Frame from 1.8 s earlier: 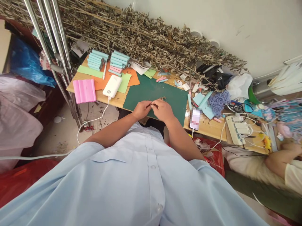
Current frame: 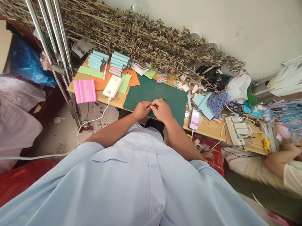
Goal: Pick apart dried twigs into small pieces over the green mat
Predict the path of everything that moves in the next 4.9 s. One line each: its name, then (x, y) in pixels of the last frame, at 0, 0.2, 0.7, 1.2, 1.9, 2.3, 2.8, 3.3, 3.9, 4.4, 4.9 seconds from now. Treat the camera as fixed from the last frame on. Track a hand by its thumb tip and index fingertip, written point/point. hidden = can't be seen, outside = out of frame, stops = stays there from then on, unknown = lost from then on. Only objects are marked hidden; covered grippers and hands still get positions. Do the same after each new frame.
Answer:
right hand: (152, 106)/(151, 106) (152, 107)/(151, 106) (153, 108)/(151, 106) (156, 106)/(154, 105) (156, 108)/(155, 108) (159, 105)/(157, 106) (154, 105)/(152, 106) stops

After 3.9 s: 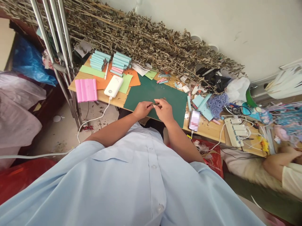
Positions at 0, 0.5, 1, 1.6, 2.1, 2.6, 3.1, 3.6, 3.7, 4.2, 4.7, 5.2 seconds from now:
right hand: (155, 105)/(153, 102) (155, 105)/(153, 107) (155, 106)/(151, 107) (154, 106)/(150, 108) (153, 106)/(151, 107) (154, 108)/(150, 105) (154, 107)/(150, 107) stops

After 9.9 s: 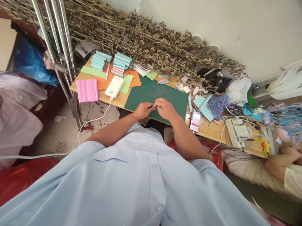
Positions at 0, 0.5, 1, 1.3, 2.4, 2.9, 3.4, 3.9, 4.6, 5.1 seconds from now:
right hand: (158, 106)/(153, 109) (158, 107)/(154, 110) (160, 105)/(155, 106) (159, 107)/(154, 109) (159, 106)/(154, 107) (157, 108)/(155, 106) (156, 107)/(155, 103) (158, 106)/(155, 106) (161, 109)/(154, 106) (167, 109)/(166, 106)

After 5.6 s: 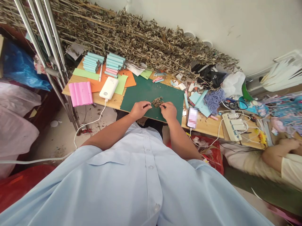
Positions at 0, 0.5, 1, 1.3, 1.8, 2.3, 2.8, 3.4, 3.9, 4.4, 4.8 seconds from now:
right hand: (161, 106)/(160, 105) (164, 107)/(164, 105) (163, 110)/(164, 107) (163, 109)/(161, 109) (164, 109)/(162, 108) (153, 105)/(152, 105) (151, 105)/(148, 106) (153, 105)/(150, 107) (152, 106)/(149, 107) (152, 106)/(149, 108) (151, 104)/(151, 104)

